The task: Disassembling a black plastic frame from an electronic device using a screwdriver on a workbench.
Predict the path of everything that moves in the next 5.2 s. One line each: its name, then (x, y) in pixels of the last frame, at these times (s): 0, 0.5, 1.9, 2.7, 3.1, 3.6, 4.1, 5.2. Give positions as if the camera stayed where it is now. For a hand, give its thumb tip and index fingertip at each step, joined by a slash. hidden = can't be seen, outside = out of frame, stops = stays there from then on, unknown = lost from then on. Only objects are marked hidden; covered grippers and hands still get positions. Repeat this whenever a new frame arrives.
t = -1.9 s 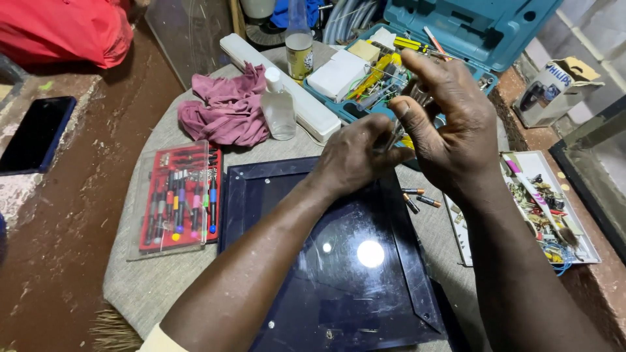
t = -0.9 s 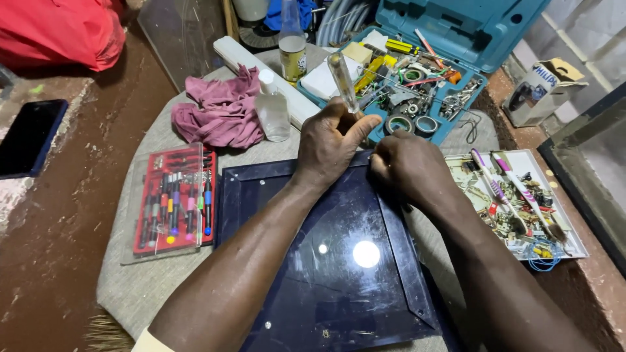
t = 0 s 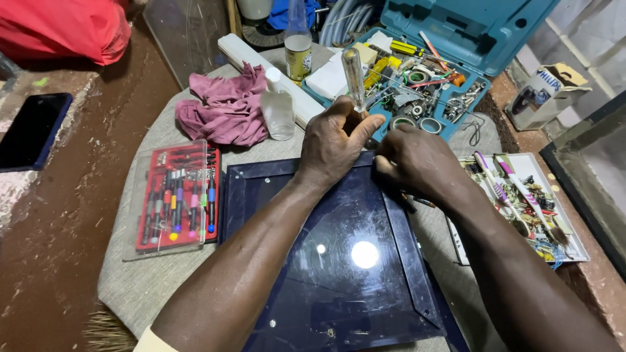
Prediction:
clear-handled screwdriver: (358, 100) (363, 99) (364, 106) (363, 109) (364, 108) (382, 95) (237, 252) (269, 279)
black plastic frame strip: (404, 244) (404, 244) (404, 244) (404, 244) (404, 244) (415, 244) (462, 254) (419, 261)
left hand: (384, 115)/(360, 119) (386, 119)/(361, 122) (390, 127)/(367, 131) (388, 129)/(365, 132) (388, 128)/(365, 132) (388, 133)/(370, 137) (282, 278)/(274, 268) (304, 312)/(303, 304)
right hand: (376, 164)/(385, 157) (377, 163)/(387, 154) (468, 253)/(465, 253) (468, 256)/(471, 257) (466, 248)/(465, 250) (406, 222)/(425, 196) (451, 251)/(451, 224) (417, 280)/(422, 257)

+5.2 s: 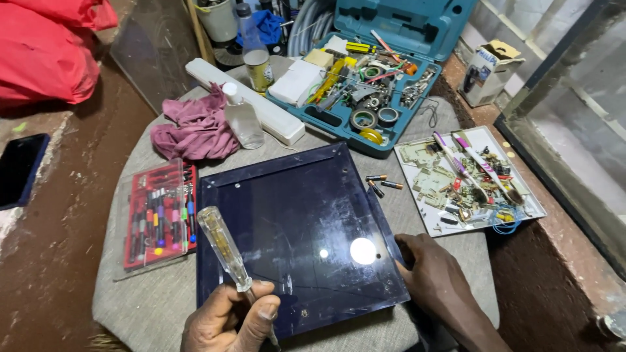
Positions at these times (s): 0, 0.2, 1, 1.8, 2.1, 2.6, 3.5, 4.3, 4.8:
clear-handled screwdriver: (239, 275) (247, 275) (347, 247) (185, 135) (187, 134) (185, 147) hidden (183, 151) (185, 144)
black plastic frame strip: (389, 242) (390, 238) (389, 256) stops
left hand: (273, 300)/(273, 293) (282, 300)/(280, 292) (346, 285)/(335, 277) (202, 174)/(206, 159) (205, 171)/(209, 157) (193, 167)/(204, 159) (200, 143)/(181, 151) (191, 151)/(197, 146) (203, 150)/(201, 152)
right hand: (388, 260)/(392, 239) (387, 260)/(387, 247) (347, 234)/(327, 190) (165, 136)/(143, 105) (165, 133)/(147, 105) (154, 130)/(171, 115) (157, 122)/(178, 109) (172, 145)/(153, 96) (160, 134)/(159, 111)

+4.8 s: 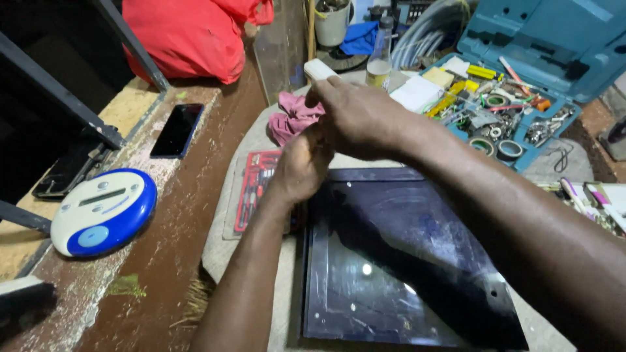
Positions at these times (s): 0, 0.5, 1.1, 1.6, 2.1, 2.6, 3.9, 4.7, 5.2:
clear-handled screwdriver: (332, 137) (341, 131) (498, 187) (532, 155) (514, 132) (500, 133) (484, 128) (493, 129) (497, 128)
left hand: (343, 146)/(337, 147) (346, 162)/(329, 144) (323, 169)/(324, 171) (332, 171)/(328, 173) (340, 169)/(337, 174) stops
right hand: (317, 125)/(317, 104) (329, 99)/(345, 96) (514, 158)/(527, 176) (539, 140)/(553, 142) (516, 108)/(530, 113) (498, 110)/(518, 115) (477, 106)/(481, 73) (501, 94)/(497, 76) (498, 102)/(501, 80)

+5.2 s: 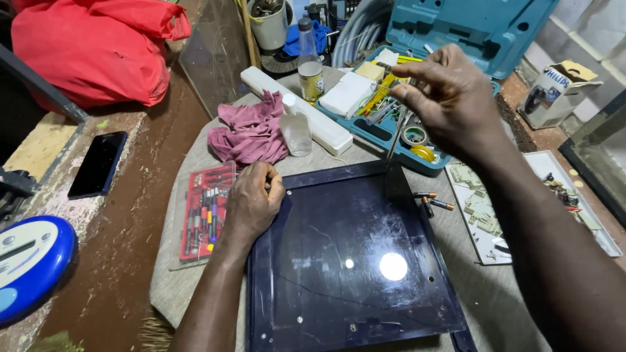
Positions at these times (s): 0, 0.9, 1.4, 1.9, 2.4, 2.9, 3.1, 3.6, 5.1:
left hand: (274, 180)/(272, 182) (274, 178)/(272, 181) (274, 179)/(272, 181) (275, 178)/(273, 181) (274, 177)/(272, 179) (276, 177)/(274, 177) (279, 177)/(274, 178) (282, 180)/(278, 182) (300, 187)/(303, 172)
right hand: (397, 93)/(396, 71) (405, 97)/(377, 68) (411, 95)/(391, 74) (385, 164)/(388, 161) (382, 164)/(389, 166) (415, 165)/(423, 164) (476, 214)/(483, 222) (493, 246)/(494, 248) (490, 251)/(485, 242)

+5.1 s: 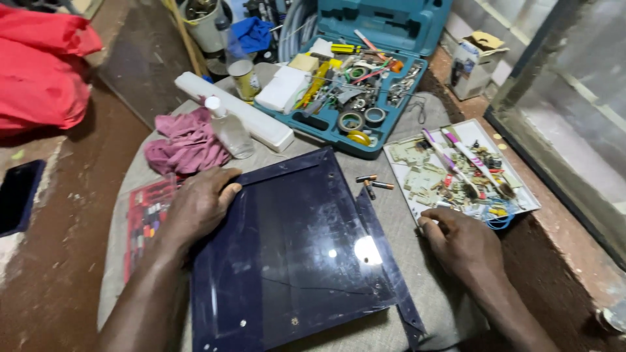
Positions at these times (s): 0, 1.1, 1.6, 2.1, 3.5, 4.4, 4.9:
black plastic frame strip: (274, 170) (419, 261) (416, 261) hidden hidden hidden hidden
dark glossy device panel: (289, 249) (182, 265) stops
left hand: (237, 186)/(240, 171) (295, 235)/(303, 195) (203, 251)/(198, 234) (191, 293)/(191, 274) outside/(163, 350) (171, 346)/(181, 323) outside/(178, 345)
right hand: (426, 221)/(424, 214) (430, 273)/(432, 291) (438, 244)/(440, 237) (363, 196)/(359, 187) outside outside/(93, 310) outside/(37, 335)

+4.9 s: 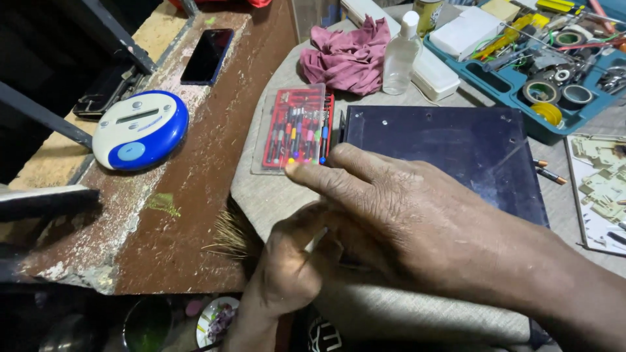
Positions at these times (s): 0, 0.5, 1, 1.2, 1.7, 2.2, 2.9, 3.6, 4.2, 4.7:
clear-handled screwdriver: hidden (376, 201) (394, 219) (403, 228) (484, 185) (491, 212) (461, 218) (450, 219) (455, 217) hidden
left hand: (336, 236)/(350, 236) (351, 253)/(345, 241) (343, 238)/(338, 215) (345, 238)/(337, 238) (344, 249)/(345, 243) (342, 248)/(340, 240) (349, 250)/(347, 251) (353, 251)/(349, 242) (349, 243)/(338, 244) (396, 217)/(399, 232)
right hand: (333, 247)/(283, 170) (348, 229)/(342, 175) (349, 268)/(296, 237) (394, 234)/(328, 199) (510, 175)/(521, 126) (515, 204)/(524, 162) (483, 206)/(482, 166) (465, 208)/(465, 170) (477, 203)/(472, 168) (424, 235)/(419, 223)

